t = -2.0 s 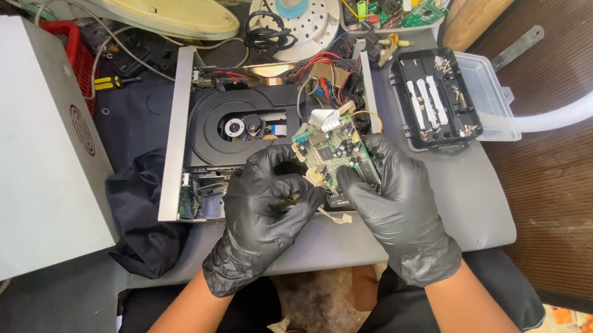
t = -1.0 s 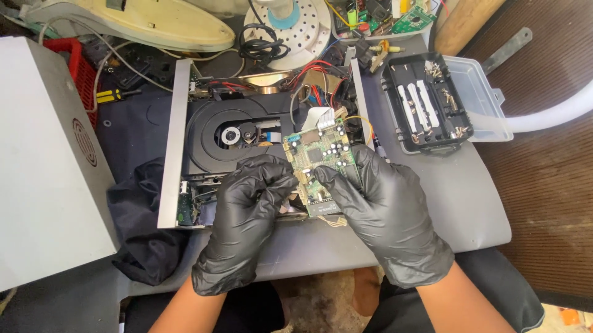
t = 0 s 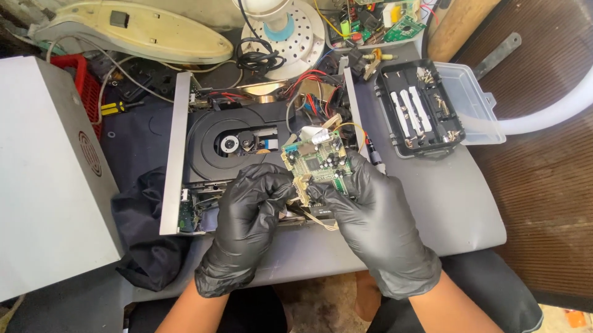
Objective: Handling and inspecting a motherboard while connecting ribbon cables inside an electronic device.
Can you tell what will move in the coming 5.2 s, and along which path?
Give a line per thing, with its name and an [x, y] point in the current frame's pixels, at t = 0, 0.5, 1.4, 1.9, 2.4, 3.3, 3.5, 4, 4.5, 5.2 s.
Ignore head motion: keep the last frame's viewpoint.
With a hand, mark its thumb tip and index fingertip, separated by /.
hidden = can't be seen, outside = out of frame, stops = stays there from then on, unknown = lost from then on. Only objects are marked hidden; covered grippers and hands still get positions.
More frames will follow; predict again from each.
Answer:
green motherboard: [320, 171] [318, 175] [321, 182] [317, 187] [318, 183] [313, 182] [313, 183] [316, 178] stops
beige ribbon cable with connector: [296, 200] [291, 205] [295, 209] [291, 212] [294, 211] [288, 208] [291, 209] stops
left hand: [273, 200]/[291, 188] [270, 194]/[290, 189] [273, 201]/[286, 208] [283, 198]/[285, 200] [283, 196]/[287, 200] [278, 189]/[284, 194] [282, 195]/[287, 197] [274, 200]/[286, 200] [282, 189]/[289, 196] [285, 189]/[290, 194]
right hand: [320, 185]/[319, 151] [321, 193]/[311, 163] [307, 192]/[304, 157] [303, 195]/[304, 157] [307, 191]/[306, 158] [300, 190]/[302, 158] [300, 189]/[304, 156] [307, 185]/[305, 153] [315, 189]/[307, 153] [307, 187]/[309, 148]

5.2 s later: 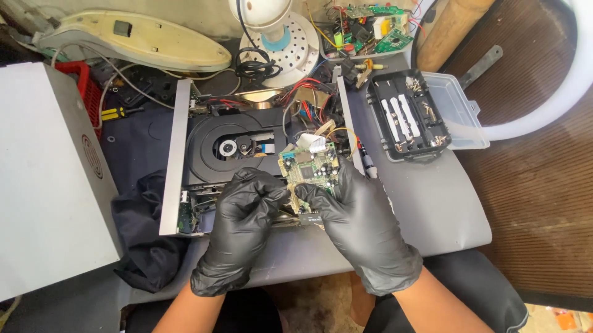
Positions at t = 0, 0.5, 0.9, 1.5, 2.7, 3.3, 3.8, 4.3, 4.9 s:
beige ribbon cable with connector: [288, 206] [290, 207] [289, 204] [289, 206] [285, 207] [289, 207] [287, 201] [291, 201] [300, 205]
left hand: [281, 189]/[285, 194] [278, 191]/[288, 196] [279, 188]/[287, 196] [280, 193]/[287, 197] [275, 190]/[283, 195] [284, 195]/[282, 186] [295, 211]/[293, 184] [288, 207]/[291, 186] [285, 198]/[278, 188]
right hand: [301, 186]/[303, 149] [302, 186]/[309, 149] [303, 186]/[303, 151] [301, 188]/[304, 153] [308, 192]/[302, 155] [323, 186]/[322, 148] [321, 185]/[323, 143] [323, 189]/[329, 149] [321, 187]/[329, 145]

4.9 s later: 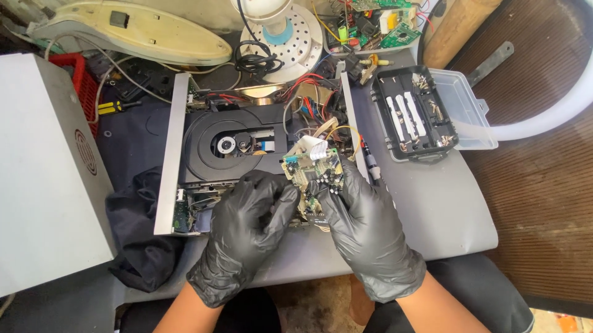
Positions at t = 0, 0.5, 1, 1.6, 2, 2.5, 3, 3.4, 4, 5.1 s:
green motherboard: [315, 181] [315, 184] [313, 187] [313, 186] [319, 179] [316, 176] [322, 191] [325, 196] [321, 198] [316, 196]
beige ribbon cable with connector: [301, 206] hidden hidden hidden hidden hidden [284, 203] [286, 204] [282, 212] [279, 209]
left hand: [285, 199]/[279, 189] [257, 182]/[279, 186] [271, 206]/[277, 201] [286, 188]/[286, 183] [285, 191]/[290, 183] [286, 185]/[282, 190] [289, 187]/[285, 198] [278, 190]/[290, 195] [271, 193]/[287, 198] [270, 193]/[283, 190]
right hand: [324, 189]/[332, 145] [310, 191]/[320, 150] [312, 188]/[310, 144] [322, 157]/[298, 135] [332, 137]/[301, 133] [329, 126]/[293, 136] [352, 183]/[340, 162] [333, 195]/[316, 187] [322, 199]/[313, 185] [328, 213]/[308, 179]

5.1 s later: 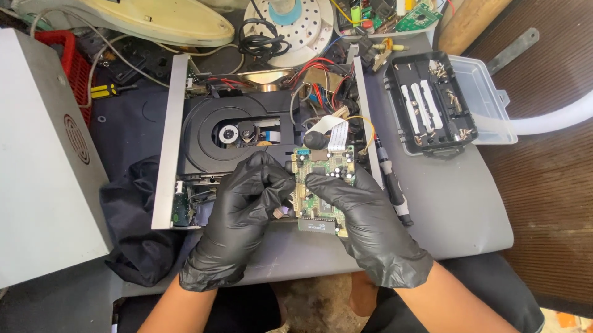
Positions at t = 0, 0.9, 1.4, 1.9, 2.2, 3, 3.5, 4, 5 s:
beige ribbon cable with connector: [286, 205] [288, 194] [294, 192] stops
left hand: [278, 188]/[290, 184] [278, 214]/[289, 194] [295, 210]/[295, 193] [293, 216]/[291, 196] [290, 220]/[293, 200] [288, 214]/[292, 194] [282, 214]/[288, 196] [286, 212]/[292, 193] [283, 195]/[284, 180]
right hand: [337, 208]/[316, 172] [349, 210]/[314, 187] [327, 205]/[317, 179] [325, 197]/[313, 178] [335, 205]/[314, 182] [330, 209]/[317, 180] [337, 203]/[316, 183] [331, 200]/[319, 176] [336, 188]/[324, 181]

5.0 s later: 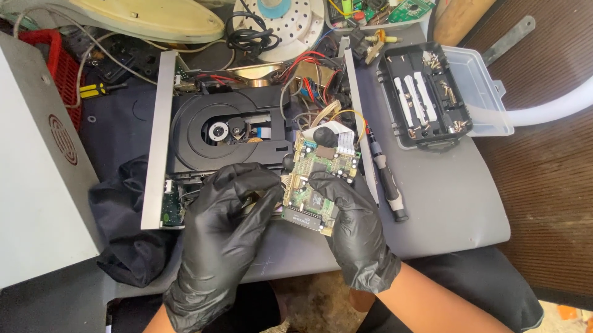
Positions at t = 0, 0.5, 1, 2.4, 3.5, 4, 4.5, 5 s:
beige ribbon cable with connector: [282, 184] [283, 185] [262, 200] [275, 196] [274, 190] stops
left hand: [271, 192]/[272, 176] [276, 196]/[265, 194] [257, 193]/[259, 194] [279, 205]/[270, 191] [268, 193]/[272, 202] [267, 195]/[270, 204] [261, 193]/[269, 197] [264, 193]/[277, 183]
right hand: [328, 184]/[316, 177] [318, 191]/[311, 175] [324, 191]/[316, 181] [341, 208]/[313, 192] [331, 192]/[321, 189] [336, 203]/[334, 200] [330, 196]/[345, 172] [335, 195]/[345, 172]

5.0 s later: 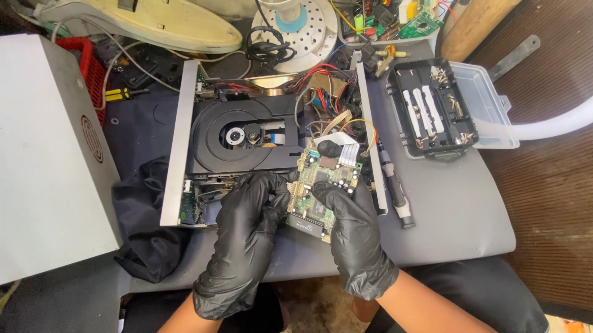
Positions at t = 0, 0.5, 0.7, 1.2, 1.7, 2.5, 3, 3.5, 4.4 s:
left hand: [282, 193]/[293, 185] [279, 188]/[294, 180] [274, 195]/[284, 205] [269, 205]/[289, 194] [273, 204]/[273, 184] [282, 189]/[285, 200] [274, 200]/[283, 190] [284, 191]/[291, 193] [276, 194]/[284, 205]
right hand: [344, 201]/[354, 179] [347, 193]/[338, 180] [336, 196]/[339, 177] [337, 193]/[337, 178] [337, 189]/[352, 174] [334, 194]/[354, 177] [338, 187]/[331, 174] [334, 187]/[324, 175] [334, 192]/[330, 178]

